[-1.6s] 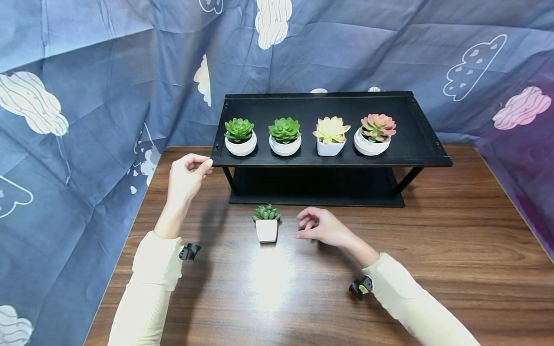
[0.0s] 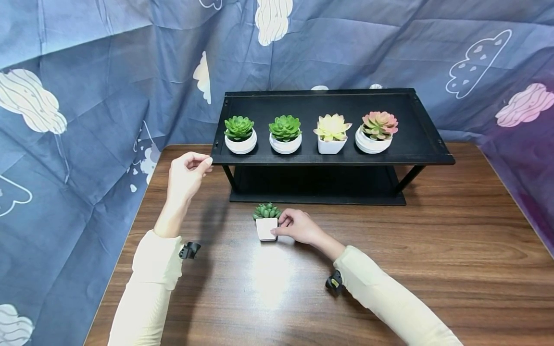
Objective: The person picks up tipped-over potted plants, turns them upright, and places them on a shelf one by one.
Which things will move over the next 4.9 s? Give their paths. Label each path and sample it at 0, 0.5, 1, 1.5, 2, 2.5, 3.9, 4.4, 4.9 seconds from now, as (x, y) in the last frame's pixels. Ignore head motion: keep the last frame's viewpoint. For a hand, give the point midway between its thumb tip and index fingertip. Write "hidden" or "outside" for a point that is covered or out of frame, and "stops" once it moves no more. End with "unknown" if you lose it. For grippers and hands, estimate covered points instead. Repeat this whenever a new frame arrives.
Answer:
dark green succulent in square white pot: (267, 222) (267, 222) (267, 222) (269, 220) (269, 219) (268, 220) (277, 223) (283, 224) (288, 226)
right hand: (285, 228) (283, 227) (283, 226) (283, 221) (280, 222) (280, 222) (293, 224) (302, 226) (308, 228)

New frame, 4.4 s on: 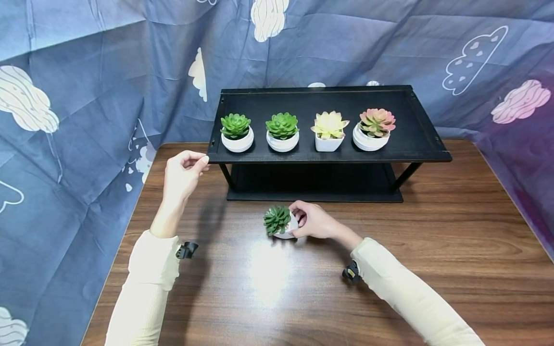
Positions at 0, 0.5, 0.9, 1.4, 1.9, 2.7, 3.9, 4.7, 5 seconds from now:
dark green succulent in square white pot: (280, 222) (285, 224) (291, 225) (293, 225) (293, 225) (293, 225) (313, 210) (396, 165) (420, 146)
right hand: (299, 224) (306, 226) (309, 227) (309, 229) (309, 229) (310, 228) (333, 212) (417, 171) (439, 155)

